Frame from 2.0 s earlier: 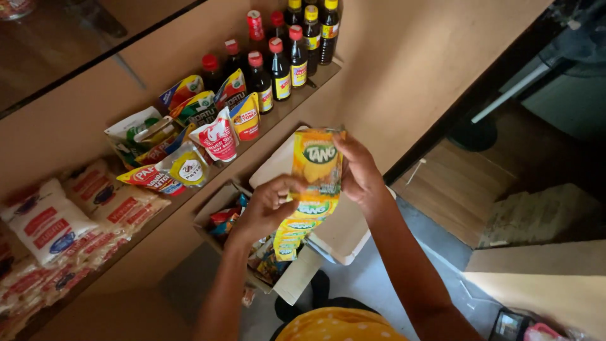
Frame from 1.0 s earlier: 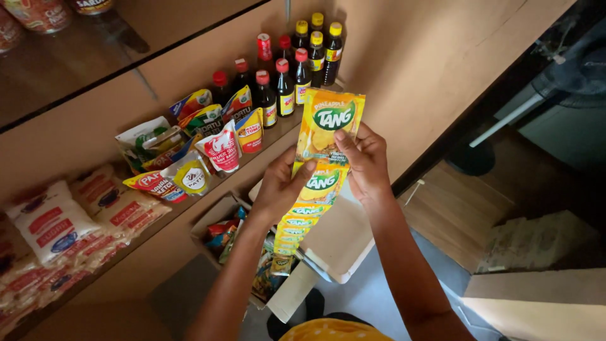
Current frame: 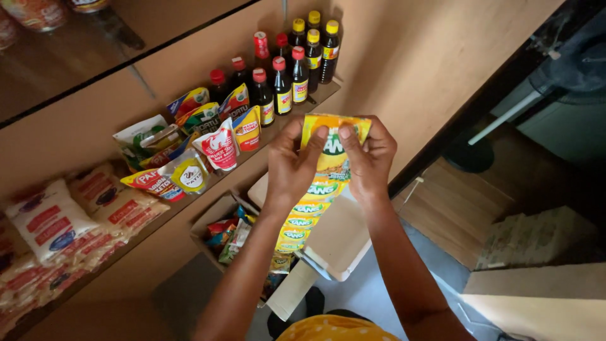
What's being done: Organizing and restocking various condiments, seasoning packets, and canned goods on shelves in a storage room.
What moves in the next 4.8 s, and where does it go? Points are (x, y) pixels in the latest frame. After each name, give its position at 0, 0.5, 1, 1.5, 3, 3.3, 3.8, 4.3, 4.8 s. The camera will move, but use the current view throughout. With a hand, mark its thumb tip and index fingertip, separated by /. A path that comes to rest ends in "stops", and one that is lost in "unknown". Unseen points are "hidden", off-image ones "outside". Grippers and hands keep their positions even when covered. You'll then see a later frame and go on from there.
strip of yellow Tang sachets: (318, 188) (326, 187) (332, 180) (326, 201) (340, 189) (343, 192) (341, 186) (345, 187) (349, 184)
left hand: (324, 129)/(325, 129) (324, 141)/(325, 143) (323, 138)/(321, 149) (332, 147)/(328, 151) (353, 136)/(349, 148) (363, 152)/(361, 140) (358, 149)/(360, 135) (364, 147)/(368, 132) (364, 146)/(371, 129)
right hand: (344, 130)/(344, 130) (361, 126)/(357, 130) (341, 150)/(337, 144) (339, 159)/(343, 149) (358, 147)/(357, 143) (375, 144)/(368, 144) (363, 154)/(363, 146) (379, 148)/(368, 147) (388, 149)/(372, 147)

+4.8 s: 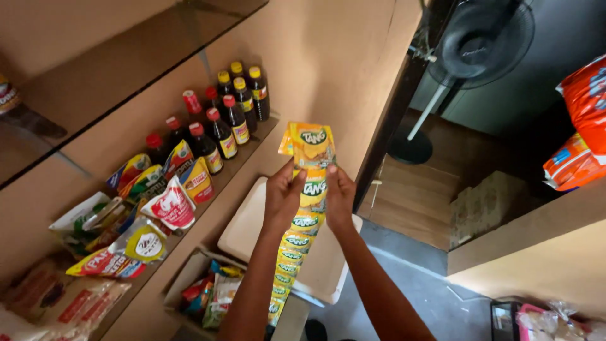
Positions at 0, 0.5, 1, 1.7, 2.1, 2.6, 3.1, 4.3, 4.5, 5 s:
strip of yellow Tang sachets: (305, 210) (305, 218) (302, 218) (303, 203) (311, 180) (310, 188) (308, 205) (296, 201) (291, 201) (289, 191)
left hand: (307, 172)/(310, 156) (313, 201)/(313, 191) (310, 170)/(312, 167) (302, 161)/(307, 152) (294, 231)/(300, 212) (304, 142)/(285, 109) (303, 145)/(283, 117) (286, 140)/(298, 140) (277, 131)/(291, 129) (291, 129)/(300, 120)
right hand: (331, 168)/(318, 171) (329, 159)/(320, 163) (319, 184)/(312, 177) (364, 157)/(315, 156) (328, 131)/(328, 106) (317, 149)/(360, 102) (319, 143)/(328, 150) (310, 151)/(304, 132) (311, 151)/(298, 135) (317, 143)/(299, 123)

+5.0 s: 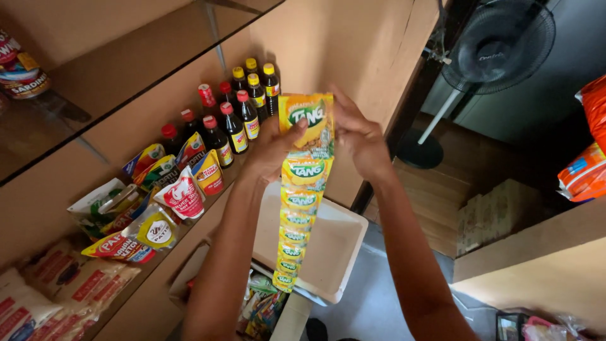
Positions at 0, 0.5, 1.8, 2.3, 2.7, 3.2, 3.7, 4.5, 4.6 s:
strip of yellow Tang sachets: (302, 185) (302, 183) (299, 205) (304, 189) (304, 183) (300, 184) stops
left hand: (308, 123)/(316, 115) (316, 127)/(312, 107) (320, 162)/(324, 150) (294, 125)/(290, 118) (301, 118)/(284, 112) (300, 125)/(290, 121) (284, 110)/(288, 112) (266, 131)/(295, 134) (265, 130)/(294, 134)
right hand: (332, 139)/(316, 118) (333, 122)/(324, 105) (317, 132)/(313, 143) (317, 138)/(321, 115) (317, 128)/(314, 113) (310, 131)/(316, 113) (309, 133)/(311, 120) (312, 151)/(303, 129) (313, 152)/(303, 132)

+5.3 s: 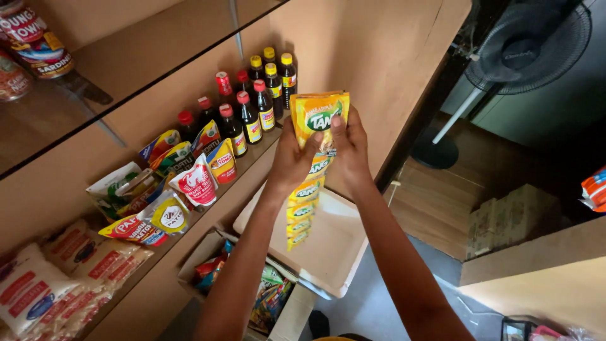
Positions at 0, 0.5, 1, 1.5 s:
strip of yellow Tang sachets: (312, 166) (313, 168) (314, 169) (326, 142)
left hand: (321, 132)/(311, 114) (324, 134)/(315, 115) (330, 143)/(313, 118) (299, 152)/(289, 150)
right hand: (339, 117)/(332, 103) (333, 122)/(330, 112) (345, 97)/(337, 96) (335, 94)/(334, 86)

